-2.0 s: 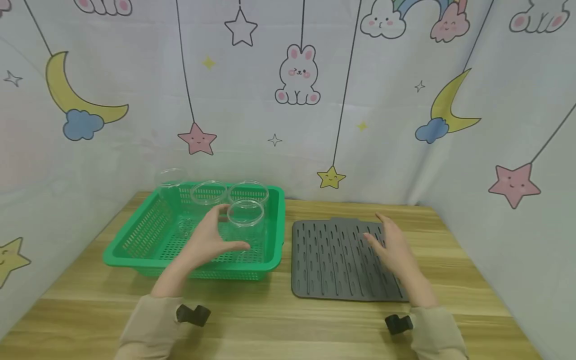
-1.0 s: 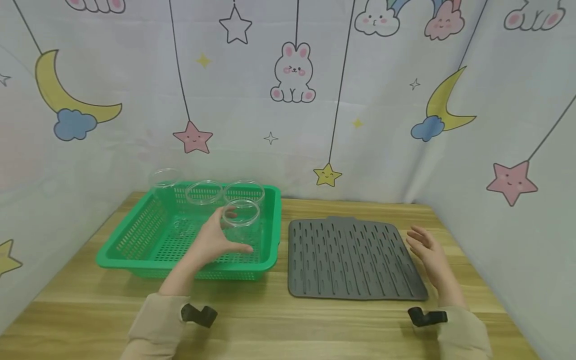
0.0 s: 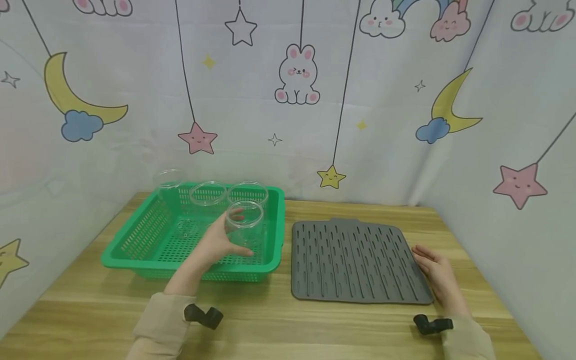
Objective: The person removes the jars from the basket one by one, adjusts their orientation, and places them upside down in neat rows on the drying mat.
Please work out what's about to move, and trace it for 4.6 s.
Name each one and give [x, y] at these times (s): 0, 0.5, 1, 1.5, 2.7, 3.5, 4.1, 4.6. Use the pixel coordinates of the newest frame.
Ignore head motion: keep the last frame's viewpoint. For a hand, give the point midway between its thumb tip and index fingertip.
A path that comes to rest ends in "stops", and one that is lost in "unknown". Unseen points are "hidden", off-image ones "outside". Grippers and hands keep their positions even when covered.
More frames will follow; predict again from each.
clear plastic jar: [246, 235] [247, 234] [246, 228] [244, 222] [259, 204] [295, 212] [308, 222] [311, 225]
left hand: [245, 229] [246, 229] [243, 223] [242, 216] [255, 195] [302, 209] [315, 216] [319, 220]
right hand: [407, 247] [408, 248] [408, 249] [408, 250] [409, 238] [384, 212] [350, 221] [343, 226]

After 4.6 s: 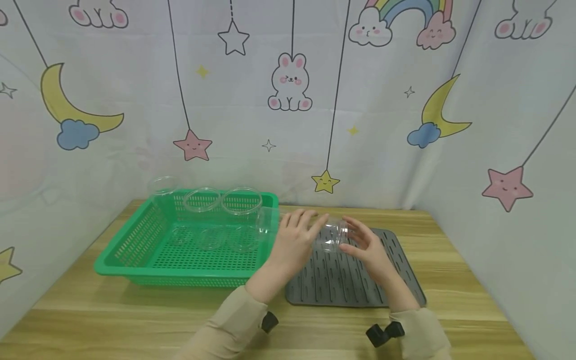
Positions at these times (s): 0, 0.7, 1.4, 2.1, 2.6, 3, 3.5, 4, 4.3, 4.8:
clear plastic jar: [304, 229] [314, 225] [326, 217] [321, 214] [321, 213] [321, 212] [325, 212] [337, 215] [343, 216] [366, 214]
left hand: [312, 224] [312, 226] [282, 198] [288, 203] [289, 201] [291, 198] [300, 194] [321, 198] [333, 196] [357, 195]
right hand: [336, 229] [342, 228] [355, 222] [349, 222] [347, 224] [346, 225] [352, 226] [392, 230] [402, 244] [403, 255]

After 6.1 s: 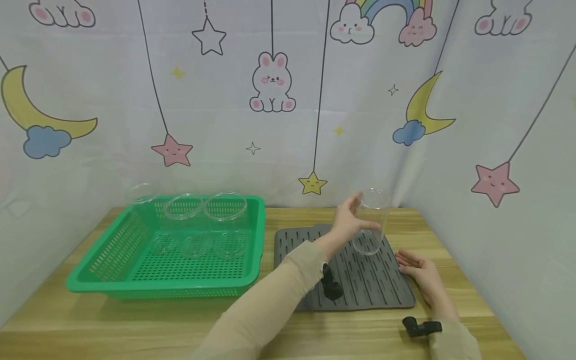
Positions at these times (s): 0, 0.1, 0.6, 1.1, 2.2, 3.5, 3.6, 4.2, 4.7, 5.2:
left hand: [364, 207] [365, 208] [371, 207] [373, 207] [371, 204] [279, 180] [264, 178] [162, 163] [128, 179] [135, 196]

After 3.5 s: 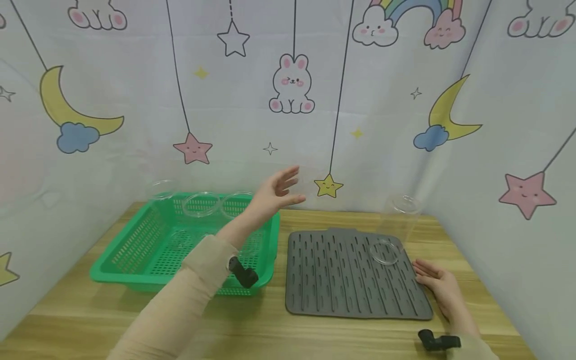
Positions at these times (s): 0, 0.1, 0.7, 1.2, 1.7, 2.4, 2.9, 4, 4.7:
clear plastic jar: [172, 214] [172, 214] [172, 214] [172, 214] [172, 214] [172, 214] [171, 215] [169, 214] [155, 208]
left hand: [297, 181] [281, 178] [183, 161] [151, 175] [157, 192] [162, 198] [165, 201] [164, 200] [152, 192]

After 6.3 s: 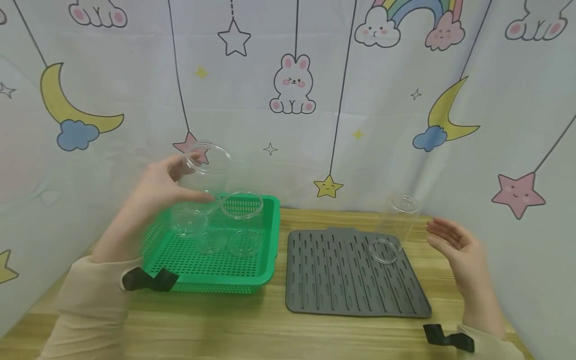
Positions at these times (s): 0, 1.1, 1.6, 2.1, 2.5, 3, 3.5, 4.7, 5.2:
clear plastic jar: [198, 190] [265, 219] [286, 239] [292, 243] [295, 242] [305, 234] [313, 229] [308, 221] [307, 219]
left hand: [206, 179] [287, 219] [309, 237] [314, 244] [317, 245] [298, 222] [266, 201] [278, 212] [275, 205]
right hand: [421, 228] [368, 225] [335, 236] [329, 240] [331, 238] [339, 234] [347, 232] [341, 232] [336, 236]

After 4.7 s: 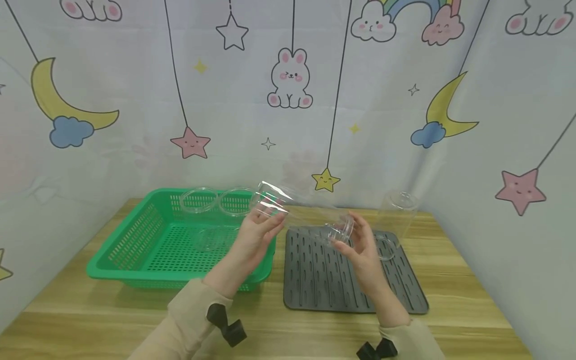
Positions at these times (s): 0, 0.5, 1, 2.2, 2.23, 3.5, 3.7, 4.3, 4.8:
clear plastic jar: [302, 215] [302, 214] [306, 211] [342, 211] [343, 211] [358, 217] [359, 217] [360, 220] [361, 221]
left hand: [273, 206] [270, 198] [275, 193] [336, 190] [338, 190] [353, 199] [353, 201] [355, 205] [357, 204]
right hand: [335, 226] [330, 231] [334, 231] [414, 230] [415, 232] [404, 255] stops

